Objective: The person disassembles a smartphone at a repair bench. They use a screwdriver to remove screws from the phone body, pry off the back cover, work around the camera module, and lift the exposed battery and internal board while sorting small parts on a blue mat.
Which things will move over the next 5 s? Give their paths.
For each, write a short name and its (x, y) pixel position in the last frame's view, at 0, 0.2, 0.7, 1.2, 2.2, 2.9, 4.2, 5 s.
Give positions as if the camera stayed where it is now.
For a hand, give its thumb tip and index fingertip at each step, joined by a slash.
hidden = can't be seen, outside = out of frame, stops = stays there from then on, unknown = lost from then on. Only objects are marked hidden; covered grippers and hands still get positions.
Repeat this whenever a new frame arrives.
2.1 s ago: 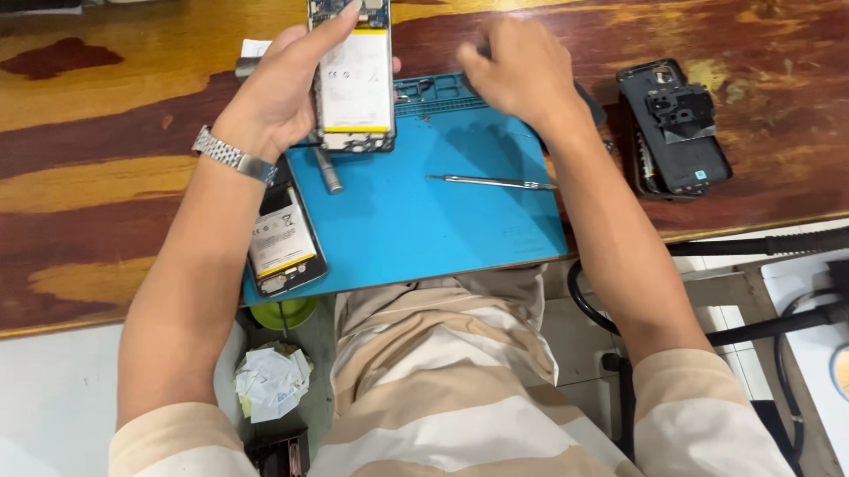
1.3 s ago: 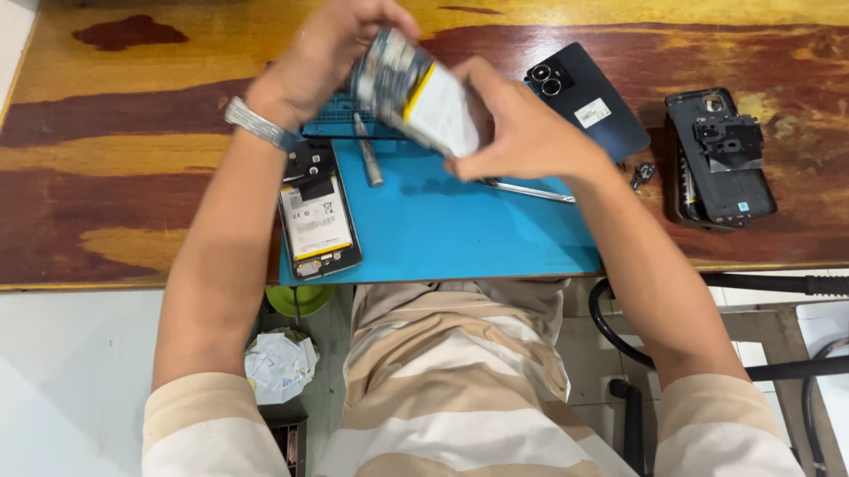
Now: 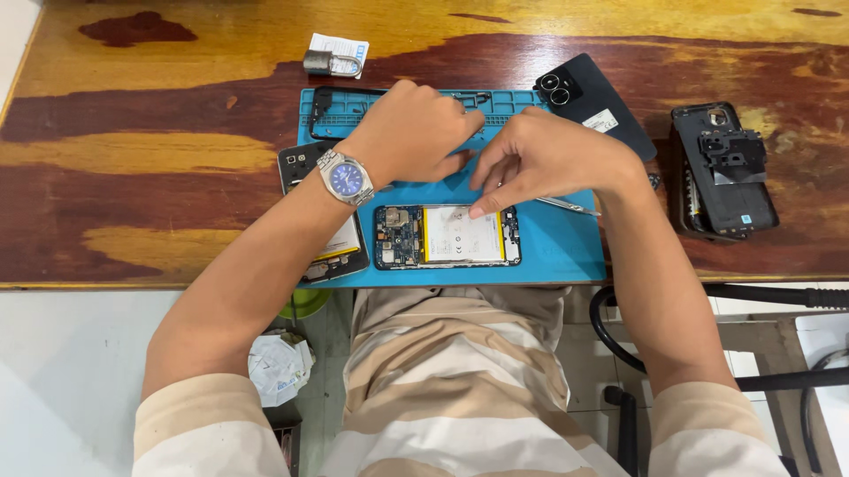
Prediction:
silver metal tweezers: (560, 203) (548, 201) (563, 183) (555, 188) (543, 182) (498, 141) hidden (504, 158)
black plastic phone midframe: (332, 115) (332, 115) (418, 112) (429, 114) (327, 110) (349, 69) (375, 87) (375, 87)
left hand: (462, 159)/(455, 131) (461, 166)/(445, 140) (433, 148)/(416, 108) (441, 147)/(408, 125) (455, 152)/(450, 143) (442, 144)/(423, 136) (447, 275)/(435, 198) (459, 254)/(432, 184)
right hand: (482, 217)/(480, 193) (517, 198)/(524, 183) (506, 169)/(509, 153) (487, 179)/(488, 167) (497, 162)/(492, 153) (512, 142)/(508, 135) (508, 163)/(529, 155) (504, 159)/(526, 149)

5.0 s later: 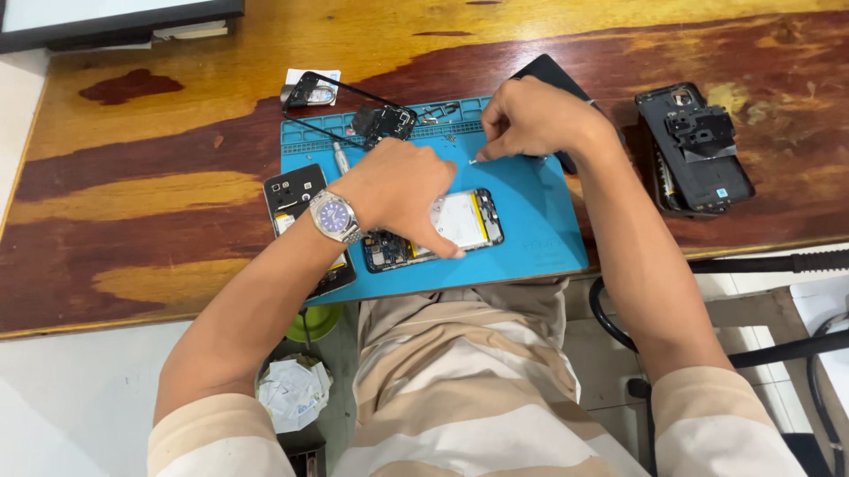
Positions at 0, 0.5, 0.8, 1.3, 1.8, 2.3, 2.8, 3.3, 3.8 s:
silver metal tweezers: (478, 160) (484, 152) (475, 158) (488, 158) (481, 165) (470, 166) (499, 151) (486, 163) (495, 159)
left hand: (453, 259)/(420, 195) (456, 250)/(434, 176) (453, 261)/(440, 187) (459, 239)/(434, 190) (457, 239)/(430, 192) (458, 237)/(431, 191) stops
right hand: (487, 162)/(508, 150) (494, 154)/(514, 144) (485, 158)/(505, 149) (495, 157)/(516, 147) (491, 165)/(512, 154) (480, 165)/(493, 155) (511, 150)/(514, 143) (503, 162)/(501, 158) (514, 157)/(509, 153)

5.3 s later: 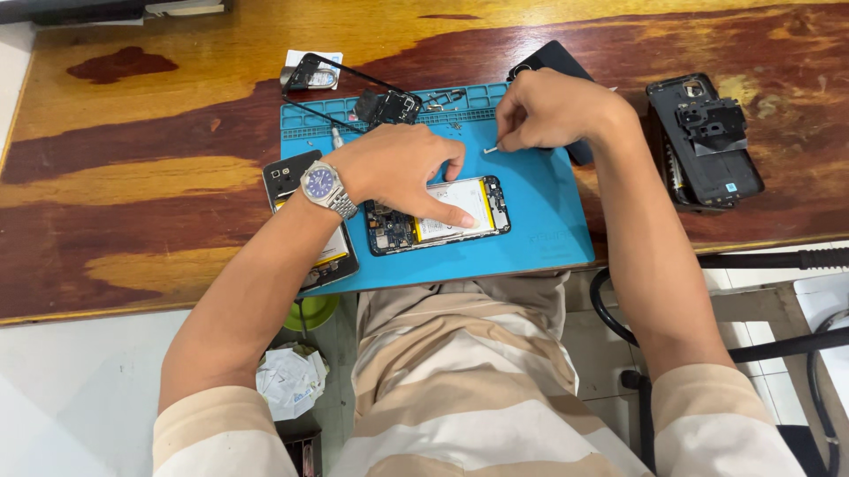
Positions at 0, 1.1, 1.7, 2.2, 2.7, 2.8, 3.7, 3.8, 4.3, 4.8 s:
opened smartphone with white and yellow battery: (438, 216) (438, 215) (440, 216) (439, 217) (430, 231) (430, 231) (430, 231) (430, 231) (430, 231) (437, 217)
silver metal tweezers: (494, 150) (488, 150) (475, 152) (581, 98) (397, 222) (396, 232) (397, 217) (392, 220) (448, 187) (497, 163)
left hand: (466, 231)/(437, 180) (465, 231)/(438, 180) (461, 229)/(435, 180) (461, 228)/(437, 179) (452, 120)/(426, 111) (451, 117)/(424, 109) (465, 102)/(429, 86) (472, 107)/(434, 90) (458, 128)/(444, 110) (476, 247)/(457, 178)
right hand: (509, 150)/(510, 143) (504, 149)/(506, 141) (491, 152)/(492, 144) (478, 147)/(480, 136) (381, 245)/(350, 178) (377, 250)/(345, 186) (383, 223)/(352, 197) (390, 216)/(351, 201) (418, 194)/(415, 177) (502, 153)/(516, 154)

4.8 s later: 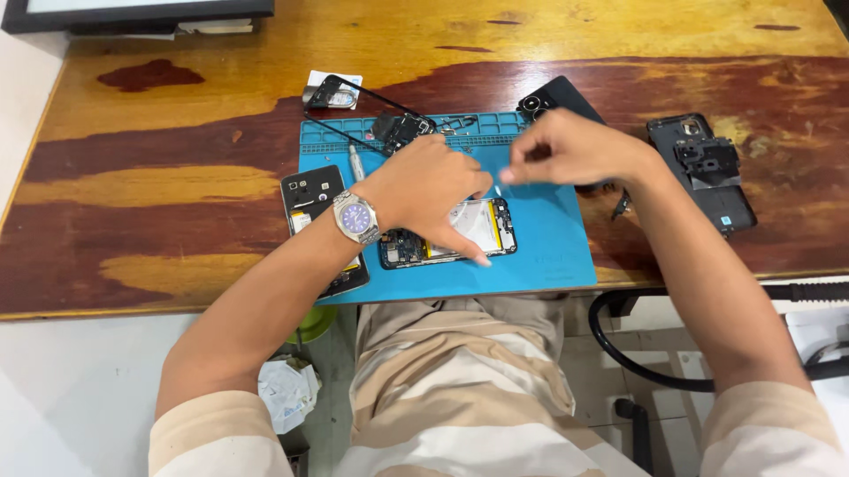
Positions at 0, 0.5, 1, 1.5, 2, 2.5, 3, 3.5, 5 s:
silver metal tweezers: (501, 187) (524, 169) (511, 175) (491, 189) (482, 197) (491, 212) (501, 206) stops
left hand: (479, 267)/(463, 199) (490, 188)/(479, 181) (489, 187)/(474, 178) (468, 203)/(460, 192) (463, 209)/(459, 201) (469, 218)/(463, 210) (472, 246)/(476, 206) stops
right hand: (507, 178)/(520, 180) (517, 185)/(507, 176) (515, 175)/(518, 180) (502, 190)/(520, 184) (491, 198)/(518, 199) (503, 212)/(537, 209) (513, 205)/(547, 203) (519, 202)/(562, 199) (514, 207)/(544, 199)

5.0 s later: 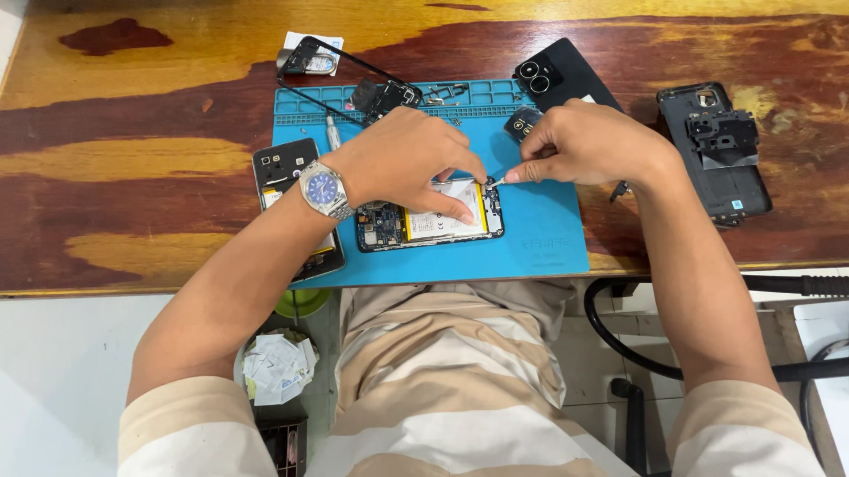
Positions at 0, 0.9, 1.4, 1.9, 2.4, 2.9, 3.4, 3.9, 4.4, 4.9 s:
silver metal tweezers: (500, 183) (501, 180) (500, 183) (543, 120) (537, 112) (599, 56) (606, 64) (601, 67) (586, 59) (567, 62)
dark phone back cover with camera rings: (570, 86) (570, 86) (570, 86) (570, 86) (570, 86) (574, 106) (567, 111) (564, 112) (559, 102) (553, 104)
left hand: (467, 228)/(475, 184) (465, 227)/(478, 183) (467, 230)/(483, 190) (470, 165)/(460, 112) (375, 116)/(318, 107) (463, 175)/(445, 144) (464, 241)/(479, 201) (466, 244)/(471, 207) (464, 248)/(483, 205) (466, 249)/(480, 192)
right hand: (510, 185)/(543, 176) (514, 186)/(536, 173) (512, 187)/(546, 177) (533, 131)/(557, 125) (526, 127)/(541, 116) (581, 63)/(605, 54) (587, 67)/(601, 81) (590, 75)/(605, 80) (563, 66)/(575, 60) (557, 75)/(566, 65)

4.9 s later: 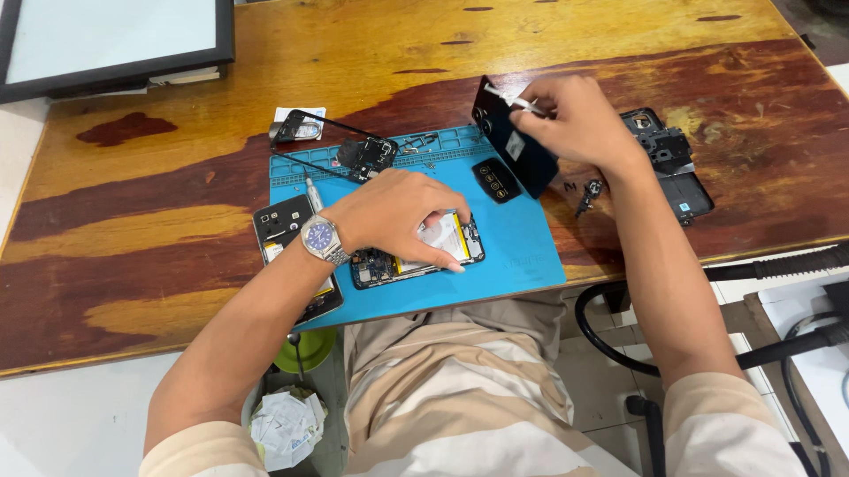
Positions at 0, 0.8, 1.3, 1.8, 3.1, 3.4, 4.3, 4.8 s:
silver metal tweezers: (523, 103) (538, 104) (508, 121) (509, 125) (509, 135) (510, 138) (501, 144) (499, 145)
left hand: (456, 277)/(462, 224) (456, 271)/(456, 229) (455, 267)/(451, 232) (453, 262)/(453, 230) (455, 257)/(454, 221) (455, 257)/(453, 222) (461, 265)/(448, 228) (461, 267)/(447, 228)
right hand: (515, 115)/(522, 106) (512, 116)/(529, 95) (499, 134)/(508, 117) (498, 132)/(507, 122) (495, 142)/(504, 130) (494, 145)/(502, 133) (490, 153)/(497, 138) (490, 154)/(497, 138)

